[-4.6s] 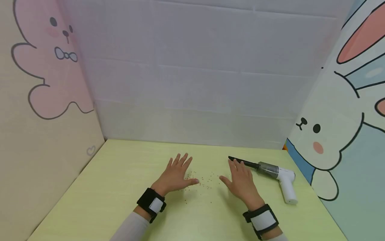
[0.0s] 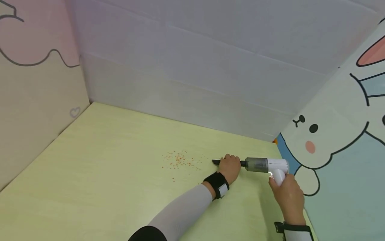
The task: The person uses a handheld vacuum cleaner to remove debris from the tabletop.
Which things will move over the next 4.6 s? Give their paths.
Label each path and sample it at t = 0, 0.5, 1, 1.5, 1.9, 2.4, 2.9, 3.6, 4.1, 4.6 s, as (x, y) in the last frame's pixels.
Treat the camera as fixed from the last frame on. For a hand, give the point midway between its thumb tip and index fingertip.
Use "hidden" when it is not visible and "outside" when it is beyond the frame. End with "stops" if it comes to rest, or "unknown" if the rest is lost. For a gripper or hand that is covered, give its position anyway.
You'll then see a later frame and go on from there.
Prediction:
white handheld vacuum cleaner: (262, 165) (257, 161) (266, 166) (271, 166) (264, 163) (255, 159) (253, 159) (252, 160) stops
left hand: (233, 165) (230, 160) (236, 167) (242, 166) (236, 162) (228, 158) (226, 158) (224, 160) stops
right hand: (278, 181) (272, 177) (282, 180) (288, 183) (280, 178) (270, 174) (267, 174) (266, 175) stops

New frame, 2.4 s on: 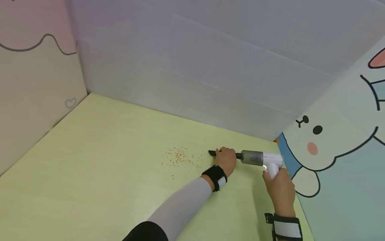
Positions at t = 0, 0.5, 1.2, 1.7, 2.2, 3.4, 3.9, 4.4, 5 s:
white handheld vacuum cleaner: (257, 159) (255, 159) (254, 160) (253, 162) (254, 163) (254, 166) (254, 167) (253, 170) (250, 169)
left hand: (230, 157) (227, 157) (225, 159) (225, 160) (225, 162) (225, 166) (225, 168) (223, 170) (220, 170)
right hand: (272, 175) (270, 175) (268, 176) (269, 178) (269, 179) (270, 182) (270, 183) (269, 185) (267, 184)

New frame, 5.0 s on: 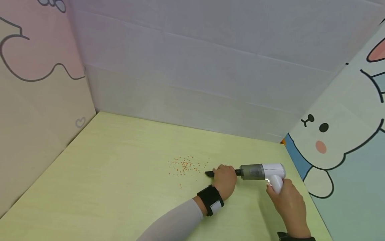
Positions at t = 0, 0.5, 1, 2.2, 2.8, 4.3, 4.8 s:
white handheld vacuum cleaner: (257, 172) (257, 170) (259, 169) (260, 165) (259, 164) (251, 161) (249, 162)
left hand: (227, 175) (228, 172) (230, 170) (231, 165) (230, 164) (224, 163) (222, 164)
right hand: (276, 187) (275, 185) (277, 185) (277, 182) (276, 181) (268, 176) (266, 177)

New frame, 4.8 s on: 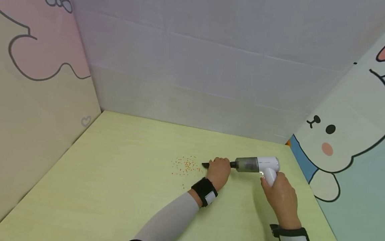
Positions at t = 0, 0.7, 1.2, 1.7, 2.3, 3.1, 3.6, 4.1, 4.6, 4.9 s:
white handheld vacuum cleaner: (252, 165) (253, 168) (250, 169) (247, 168) (246, 168) (248, 165) (245, 162) (247, 158) (244, 156) (243, 157)
left hand: (224, 166) (224, 170) (221, 170) (219, 170) (218, 169) (220, 166) (217, 163) (220, 159) (218, 158) (217, 158)
right hand: (270, 180) (271, 183) (268, 183) (265, 183) (264, 182) (265, 179) (262, 176) (263, 173) (260, 171) (259, 172)

